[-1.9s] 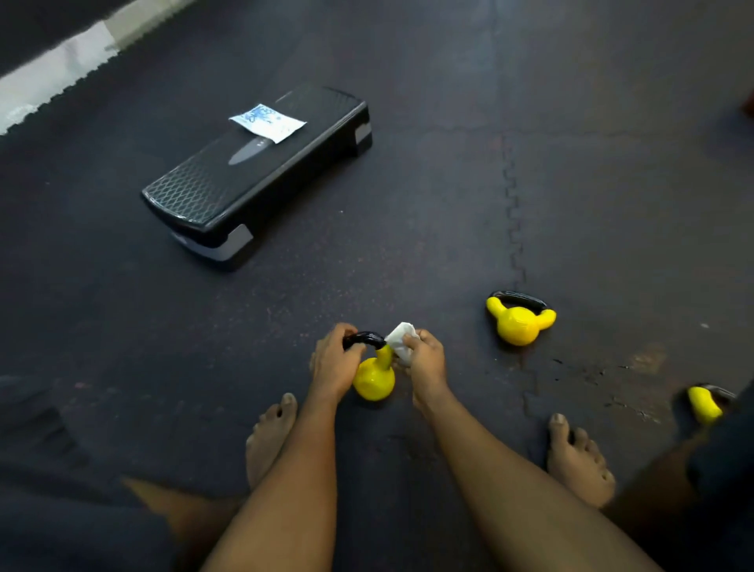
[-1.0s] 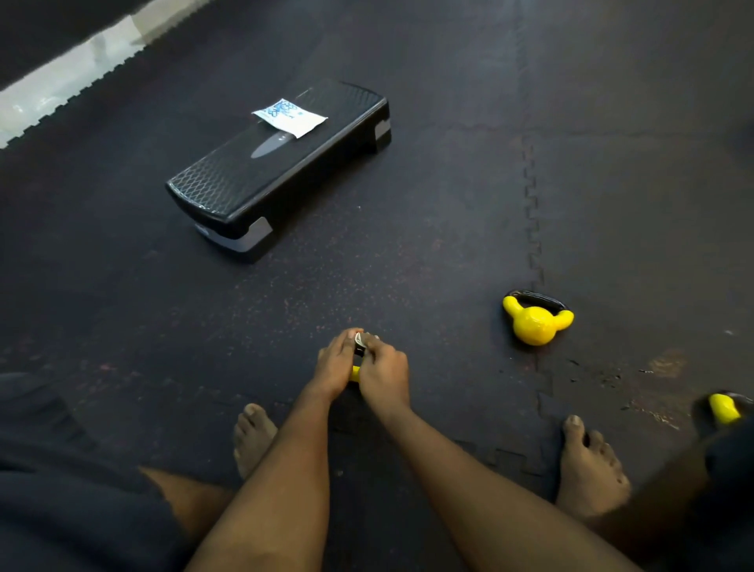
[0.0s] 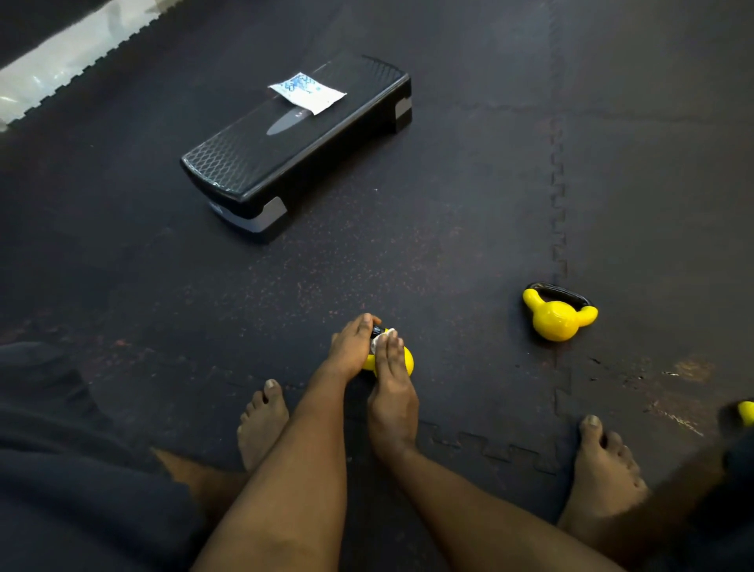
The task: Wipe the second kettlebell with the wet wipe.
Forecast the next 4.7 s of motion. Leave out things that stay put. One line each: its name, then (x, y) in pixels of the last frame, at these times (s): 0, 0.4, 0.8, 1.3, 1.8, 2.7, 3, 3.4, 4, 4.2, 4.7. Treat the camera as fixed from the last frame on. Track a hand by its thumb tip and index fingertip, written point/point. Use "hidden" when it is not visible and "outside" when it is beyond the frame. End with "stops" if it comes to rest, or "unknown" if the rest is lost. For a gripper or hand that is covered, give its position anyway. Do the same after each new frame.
small yellow kettlebell with black handle: (376, 360) (379, 356) (376, 358) (388, 362) (377, 355) (406, 345) (412, 348) stops
white wet wipe: (381, 340) (376, 353) (383, 326) (377, 353) (392, 340) (424, 326) (426, 331) (423, 337) (447, 333) (439, 346) (440, 339)
left hand: (365, 319)/(381, 327) (366, 318)/(382, 328) (364, 318)/(380, 321) (361, 326)/(373, 324) (365, 318)/(376, 314) (396, 321)/(401, 320) (409, 323)/(414, 322) (411, 325)/(416, 323) (404, 320)/(410, 318) stops
right hand: (392, 388)/(389, 340) (393, 391)/(387, 346) (394, 336)/(378, 332) (376, 321)/(363, 335) (377, 348)/(387, 331) (427, 336)/(419, 329) (427, 340)/(421, 338) (424, 350)/(420, 337) (451, 334)/(445, 332) (444, 347)/(439, 348) (440, 343)/(442, 332)

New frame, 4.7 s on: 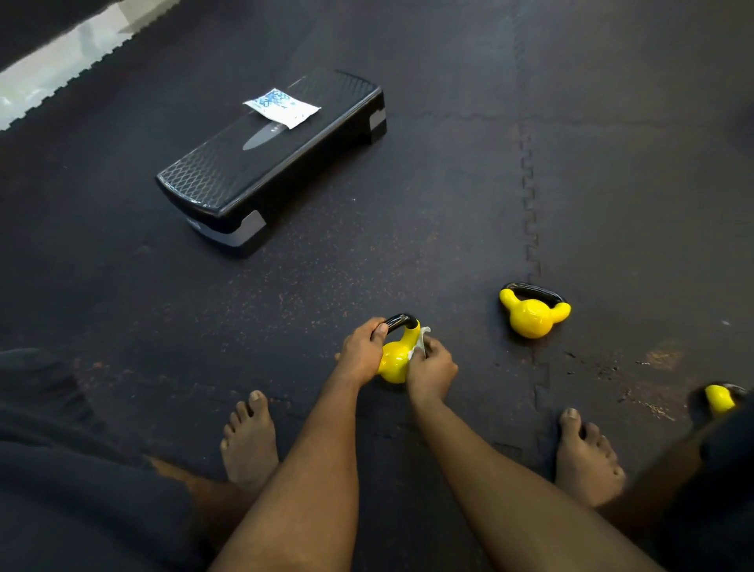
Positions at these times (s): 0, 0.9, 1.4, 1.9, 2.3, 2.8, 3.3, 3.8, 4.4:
small yellow kettlebell with black handle: (397, 353) (395, 353) (395, 352) (396, 353) (395, 356) (398, 360) (391, 358) (385, 365) (375, 367)
left hand: (382, 325)/(390, 323) (383, 325)/(390, 324) (385, 325)/(392, 325) (386, 326)/(392, 323) (378, 327)/(387, 324) (389, 333)/(401, 332) (379, 326)/(395, 329) (383, 338)/(375, 319) (371, 344)/(385, 338)
right hand: (420, 345)/(423, 335) (423, 331)/(418, 331) (418, 344)/(416, 330) (419, 347)/(416, 337) (424, 339)/(416, 335) (420, 332)/(411, 336) (414, 355)/(406, 350) (433, 330)/(434, 327) (415, 345)/(412, 341)

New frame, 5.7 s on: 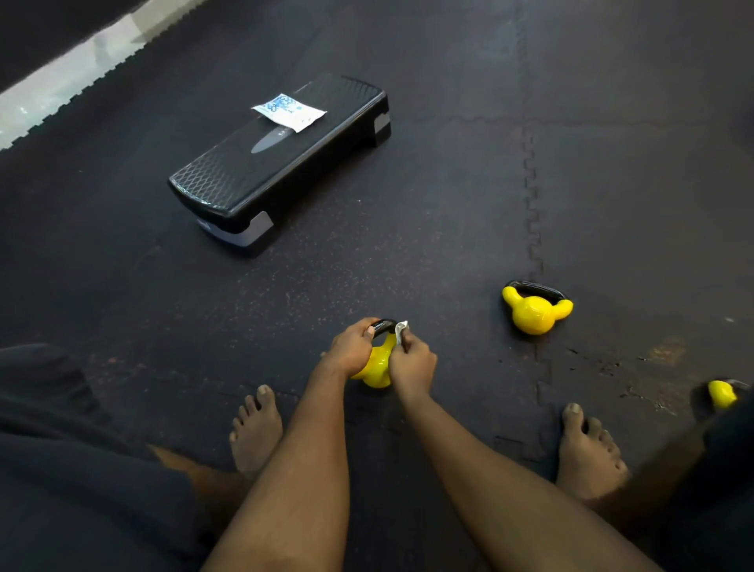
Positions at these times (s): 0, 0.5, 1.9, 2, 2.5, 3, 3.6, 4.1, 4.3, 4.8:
white wet wipe: (401, 333) (390, 344) (404, 329) (405, 329) (396, 348) stops
left hand: (372, 328)/(382, 322) (374, 330)/(383, 322) (374, 331)/(377, 339) (374, 330)/(375, 339) (377, 336)/(383, 340) stops
right hand: (403, 344)/(401, 332) (380, 371)/(396, 339) (396, 340)/(404, 329) (394, 346)/(397, 335) (396, 360)/(391, 350) (395, 359)/(397, 347) (390, 359)/(396, 344) (391, 358)/(398, 342) (388, 357)/(407, 345) (387, 359)/(396, 341)

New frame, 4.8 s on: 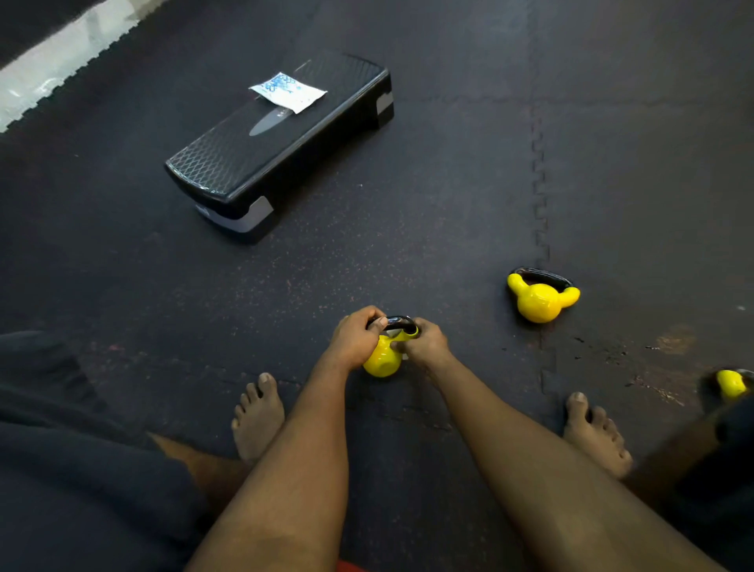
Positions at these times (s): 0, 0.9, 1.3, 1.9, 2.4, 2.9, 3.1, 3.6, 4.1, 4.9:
white wet wipe: (399, 341) (416, 328) (412, 340) (408, 322) (394, 332) (405, 333) (404, 331) (410, 311) (406, 314) (413, 315)
right hand: (389, 347)/(398, 329) (393, 338)/(409, 326) (390, 350)/(394, 332) (405, 328)/(414, 315) (379, 348)/(405, 322) (377, 350)/(397, 324) (381, 345)/(404, 323) (398, 324)/(405, 315) (398, 327)/(401, 311) (414, 324)/(409, 314)

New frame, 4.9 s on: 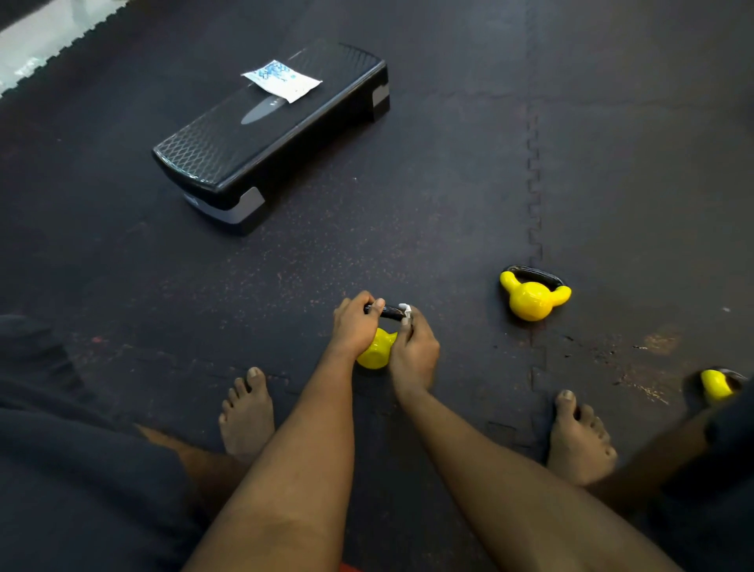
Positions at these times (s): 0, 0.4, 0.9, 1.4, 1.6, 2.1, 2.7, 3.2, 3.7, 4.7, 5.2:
white wet wipe: (405, 311) (403, 315) (403, 318) (413, 329) (408, 324) (394, 324) (390, 320) (393, 338) (390, 325) (399, 321) (386, 328)
left hand: (378, 300)/(376, 313) (372, 299)/(371, 312) (373, 305)/(372, 317) (387, 315)/(384, 323) (378, 310)/(377, 320) (358, 311)/(366, 323) (357, 310)/(356, 325) (355, 318)/(353, 327) (358, 312)/(356, 325) (364, 313)/(366, 322) (355, 317)/(359, 325)
right hand: (406, 320)/(401, 310) (401, 318)/(404, 315) (397, 320)/(399, 313) (414, 336)/(411, 338) (401, 339)/(402, 330) (393, 335)/(393, 313) (385, 329)/(393, 315) (380, 345)/(383, 336) (380, 338)/(386, 334) (386, 333)/(392, 321) (379, 338)/(386, 331)

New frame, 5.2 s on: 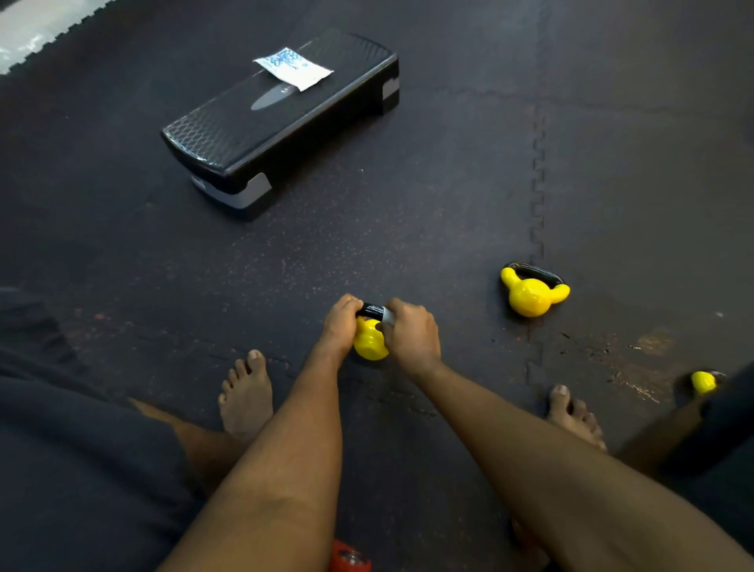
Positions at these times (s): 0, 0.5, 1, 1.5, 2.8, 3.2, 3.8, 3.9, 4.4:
small yellow kettlebell with black handle: (371, 334) (385, 331) (391, 330) (402, 334) (401, 335) (403, 337) (394, 335) stops
white wet wipe: (388, 316) (411, 310) (413, 306) (432, 313) (421, 306) (421, 308) hidden hidden hidden
left hand: (358, 305)/(361, 312) (383, 301)/(386, 307) (381, 326)/(383, 314) (395, 336)/(398, 318) (394, 338)/(394, 325) stops
right hand: (380, 325)/(388, 318) (404, 321)/(406, 313) (402, 319)/(410, 312) (414, 324)/(420, 318) (422, 297)/(422, 313) (422, 285)/(416, 314) (405, 307)/(405, 313) (406, 323)/(409, 305) (405, 306)/(401, 309)

